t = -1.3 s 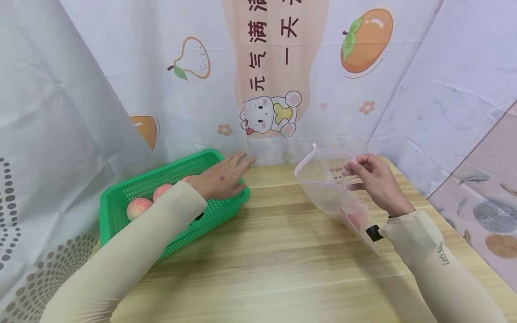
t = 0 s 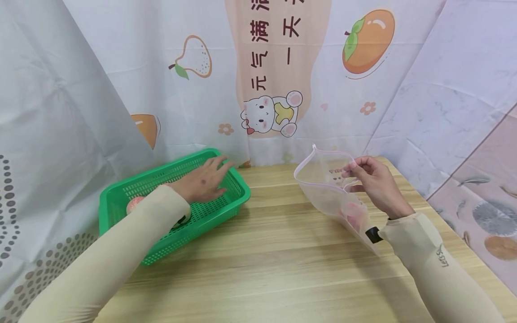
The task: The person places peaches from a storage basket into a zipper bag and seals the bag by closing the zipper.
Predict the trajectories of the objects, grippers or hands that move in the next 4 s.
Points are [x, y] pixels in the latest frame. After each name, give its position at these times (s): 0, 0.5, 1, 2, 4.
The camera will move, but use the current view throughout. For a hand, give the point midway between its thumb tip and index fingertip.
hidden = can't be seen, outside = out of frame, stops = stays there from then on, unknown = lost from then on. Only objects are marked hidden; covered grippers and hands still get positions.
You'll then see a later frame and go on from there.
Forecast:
left hand: [228, 177] [218, 180] [207, 187] [196, 197] [180, 206]

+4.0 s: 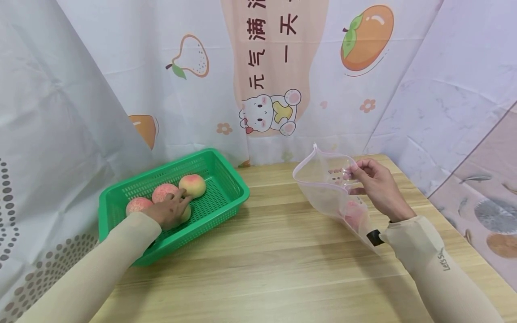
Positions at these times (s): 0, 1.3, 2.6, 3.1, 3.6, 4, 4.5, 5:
yellowish peach: [180, 213] [187, 198] [197, 182] [205, 177] [213, 175] [222, 171] [236, 167] [251, 165]
left hand: [179, 207] [189, 199] [198, 181] [205, 178] [214, 176] [225, 174] [239, 171] [253, 169]

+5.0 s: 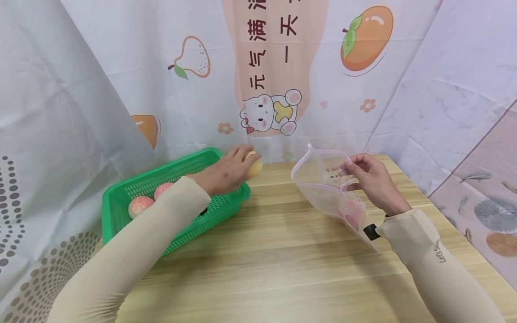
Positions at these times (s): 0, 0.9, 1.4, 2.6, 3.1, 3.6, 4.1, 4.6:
yellowish peach: [251, 164] [273, 166] [283, 164] [309, 168] [310, 173] [320, 206] stops
left hand: [254, 168] [277, 169] [287, 167] [312, 171] [312, 176] [306, 170] [273, 166] [241, 172]

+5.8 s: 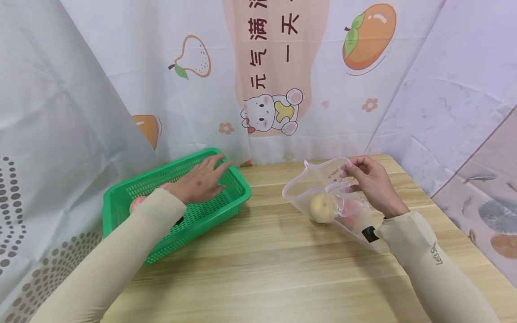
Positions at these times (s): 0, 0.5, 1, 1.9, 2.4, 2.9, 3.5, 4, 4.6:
left hand: [225, 175] [220, 175] [218, 175] [214, 177] [210, 180] [205, 180] [202, 181] [198, 183] [198, 186]

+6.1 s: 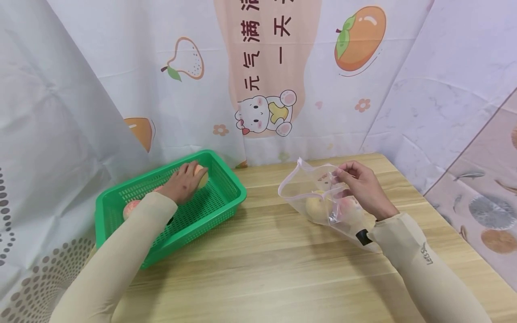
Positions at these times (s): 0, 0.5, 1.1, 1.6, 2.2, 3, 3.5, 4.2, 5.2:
yellow peach with pink blush: [196, 177] [200, 174] [206, 172] [213, 171] [226, 168] [244, 168] [255, 167] [271, 171] [291, 177]
left hand: [198, 178] [203, 176] [207, 174] [216, 173] [228, 172] [246, 175] [258, 175] [274, 181] [294, 185]

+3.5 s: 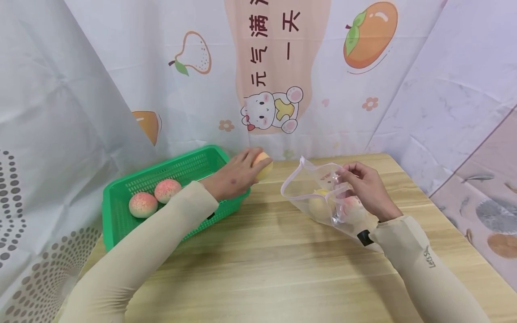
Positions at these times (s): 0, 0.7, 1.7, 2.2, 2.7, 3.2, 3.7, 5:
yellow peach with pink blush: [260, 164] [276, 168] [296, 175] [305, 179] [313, 215] stops
left hand: [263, 172] [279, 178] [299, 183] [306, 188] [308, 185] [289, 187] [283, 198] [279, 215]

